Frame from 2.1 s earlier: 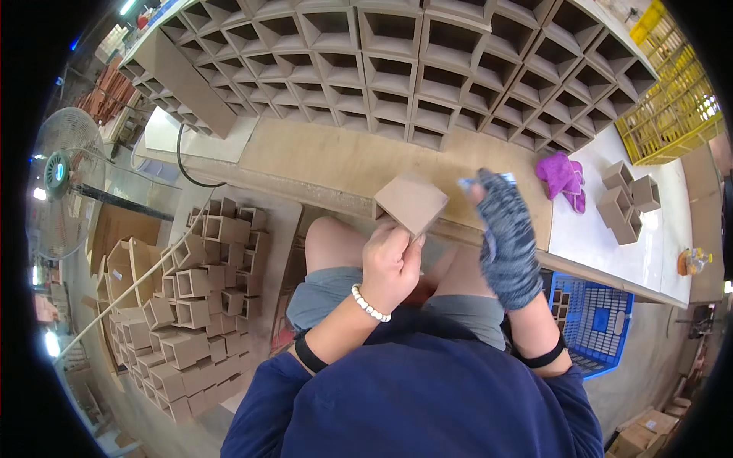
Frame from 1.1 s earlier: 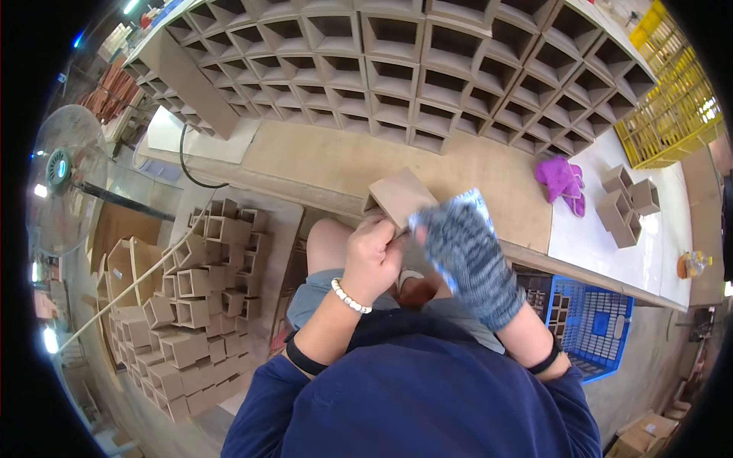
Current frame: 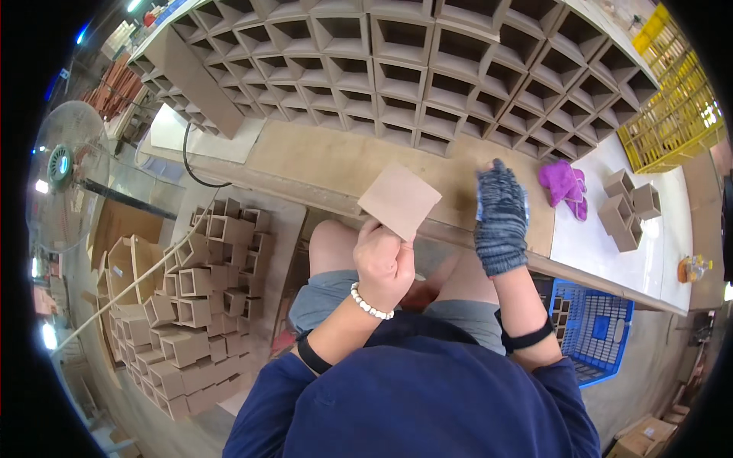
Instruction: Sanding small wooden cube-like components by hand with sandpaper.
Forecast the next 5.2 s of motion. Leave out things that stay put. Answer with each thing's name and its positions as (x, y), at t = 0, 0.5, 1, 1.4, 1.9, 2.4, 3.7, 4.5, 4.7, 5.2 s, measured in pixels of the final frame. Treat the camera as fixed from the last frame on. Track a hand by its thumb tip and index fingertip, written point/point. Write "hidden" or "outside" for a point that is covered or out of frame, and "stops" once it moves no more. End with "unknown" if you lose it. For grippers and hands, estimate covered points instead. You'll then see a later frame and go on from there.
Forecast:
small hollow wooden cube: (400, 200) (418, 204) (407, 204) (406, 208) (415, 213) (416, 229) (417, 223) (408, 218) (396, 216) (399, 228)
sandpaper sheet with blue-printed back: (502, 200) (488, 184) (480, 193) (468, 197) (499, 198) (499, 185) (474, 209) (507, 183) (456, 179) (442, 232)
left hand: (411, 230)/(412, 226) (429, 242)/(429, 239) (428, 243)/(413, 255) (426, 242)/(421, 246) (429, 244)/(413, 257) (414, 252)/(419, 229) (421, 263)/(405, 273) (415, 247)/(415, 236) (415, 244)/(414, 234) (372, 212)/(401, 209)
right hand: (472, 195)/(473, 160) (471, 194)/(469, 159) (459, 227)/(437, 195) (457, 226)/(439, 194) (471, 208)/(459, 184) (491, 219)/(496, 170) (473, 224)/(483, 194) (480, 209)/(472, 172) (452, 221)/(439, 186) (436, 298)/(416, 284)

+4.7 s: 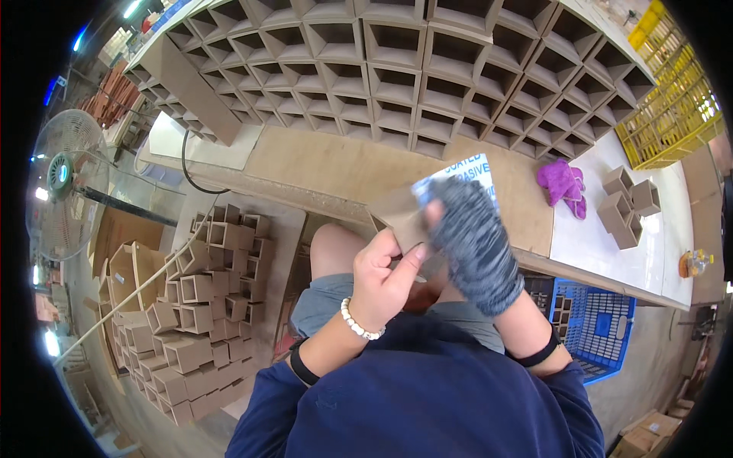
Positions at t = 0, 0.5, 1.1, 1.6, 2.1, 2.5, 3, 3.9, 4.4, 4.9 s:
small hollow wooden cube: (401, 220) (404, 232) (426, 261) (415, 255) (421, 253) (408, 254) (405, 253) (408, 257) (426, 257) (423, 247)
sandpaper sheet with blue-printed back: (460, 183) (447, 237) (474, 188) (461, 208) (488, 195) (443, 237) (460, 223) (460, 210) (494, 184) (476, 197)
left hand: (419, 248)/(419, 238) (376, 215)/(406, 212) (399, 228)/(422, 234) (390, 228)/(413, 233) (371, 216)/(412, 211) (382, 216)/(415, 213) (385, 222)/(415, 219) (394, 229)/(408, 231) (396, 230)/(419, 225) (398, 235)/(420, 215)
right hand: (457, 225)/(444, 190) (440, 301)/(421, 288) (459, 248)/(443, 225) (444, 277)/(436, 242) (504, 226)/(498, 193) (450, 259)/(435, 217) (440, 274)/(420, 244) (437, 258)/(422, 235) (472, 223)/(456, 196) (462, 237)/(451, 211)

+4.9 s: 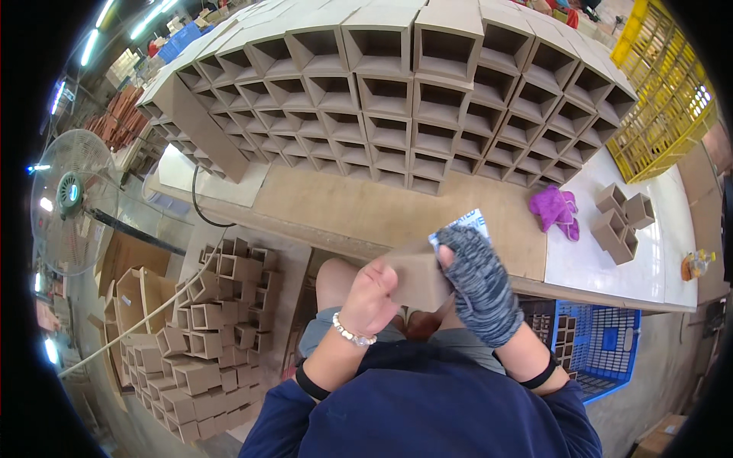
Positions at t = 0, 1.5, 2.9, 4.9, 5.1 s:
small hollow wooden cube: (417, 278) (423, 275) (422, 275) (427, 282) (415, 246)
sandpaper sheet with blue-printed back: (463, 230) (492, 207) (487, 214) (525, 230) (502, 279)
left hand: (394, 269)/(414, 249) (397, 277)/(416, 258) (385, 257)/(408, 251) (405, 286)/(407, 282) (414, 281)/(409, 274)
right hand: (453, 267)/(439, 245) (467, 243)/(456, 219) (463, 246)/(453, 219) (530, 253)/(519, 216) (515, 298)/(503, 280)

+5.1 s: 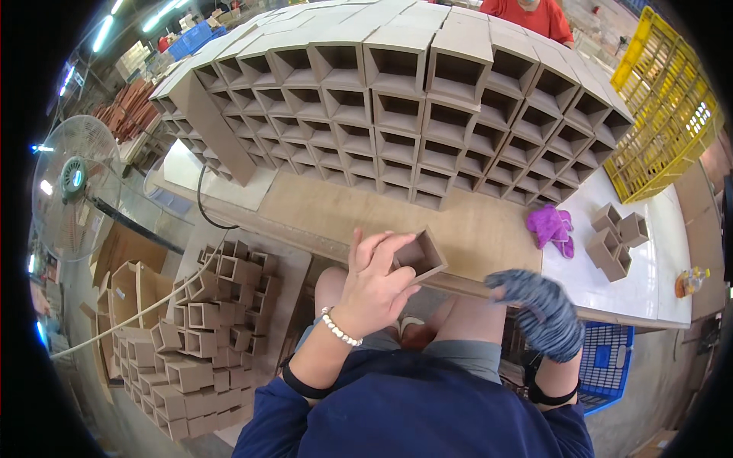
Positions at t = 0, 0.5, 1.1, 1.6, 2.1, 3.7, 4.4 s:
small hollow wooden cube: (417, 256) (444, 259) (632, 265) (604, 216) (616, 214) stops
sandpaper sheet with blue-printed back: (499, 291) (452, 291) (618, 284) (617, 225) (649, 237) hidden (569, 273)
small hollow wooden cube: (166, 337) hidden hidden hidden hidden (162, 345) (244, 315)
left hand: (415, 291)/(410, 283) (422, 297)/(432, 281) (387, 289)/(386, 265) (362, 293)/(360, 277) (356, 287)/(356, 272) (168, 328)/(160, 329) (279, 303)/(277, 306)
right hand: (511, 309)/(500, 291) (463, 316)/(453, 294) (624, 291)/(628, 271) (627, 215)/(628, 210) (653, 229)/(650, 220) (551, 258)/(550, 250) (572, 282)/(567, 270)

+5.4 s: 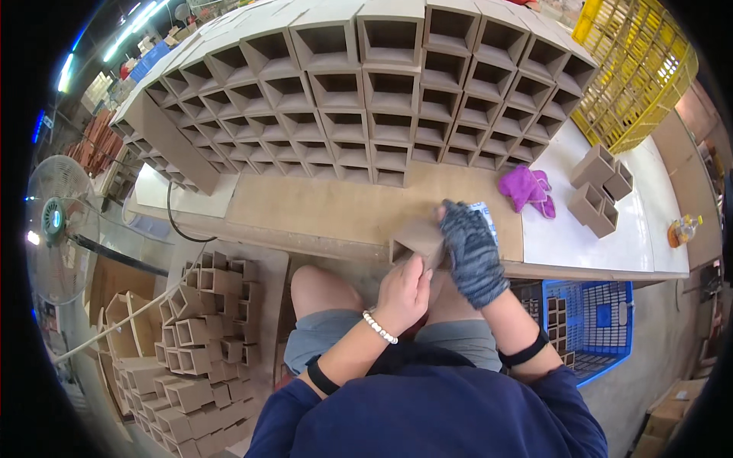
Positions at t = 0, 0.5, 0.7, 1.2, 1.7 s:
sandpaper sheet with blue-printed back: (479, 220) (485, 246) (474, 228) (475, 227) (423, 284)
small hollow wooden cube: (416, 244) (416, 245) (410, 248) (419, 290) (397, 320)
left hand: (426, 275)/(424, 259) (421, 272)/(416, 270) (416, 263)/(412, 263) (392, 256)/(406, 280) (398, 336)/(416, 304)
right hand: (439, 248)/(429, 223) (457, 255)/(446, 226) (480, 255)/(468, 219) (492, 262)/(477, 223) (439, 317)/(417, 304)

